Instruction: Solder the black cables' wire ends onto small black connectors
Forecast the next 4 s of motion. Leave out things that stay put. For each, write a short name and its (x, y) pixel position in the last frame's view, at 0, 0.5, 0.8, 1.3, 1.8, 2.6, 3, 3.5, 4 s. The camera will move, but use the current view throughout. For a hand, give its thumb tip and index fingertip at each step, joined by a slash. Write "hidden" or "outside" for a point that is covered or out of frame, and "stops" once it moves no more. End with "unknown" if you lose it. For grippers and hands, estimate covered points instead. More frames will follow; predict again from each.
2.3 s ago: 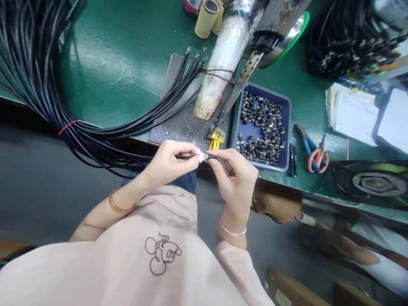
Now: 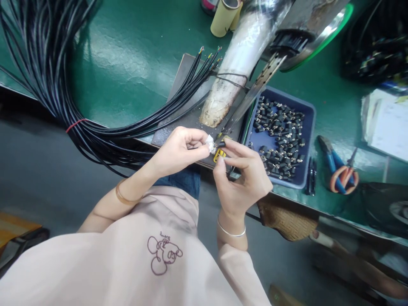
black cable with stripped wire ends: (194, 146) (193, 164) (188, 168) (178, 166) (181, 167) (186, 168) (184, 168) (182, 169) (187, 164)
small black connector: (219, 144) (218, 161) (217, 166) (213, 165) (214, 162) (214, 168) (220, 169) (214, 172) (219, 163)
left hand: (210, 152)/(204, 157) (207, 166)/(203, 173) (207, 166)/(202, 173) (203, 168)/(193, 172) (202, 167)/(194, 173) (204, 167)/(198, 174) stops
right hand: (218, 157)/(218, 163) (221, 160)/(217, 159) (222, 162)/(215, 162) (215, 174)/(212, 161) (221, 169)/(210, 161) (214, 172)/(209, 168) (219, 174)/(218, 169) (217, 171)/(214, 175) (216, 164)/(212, 166)

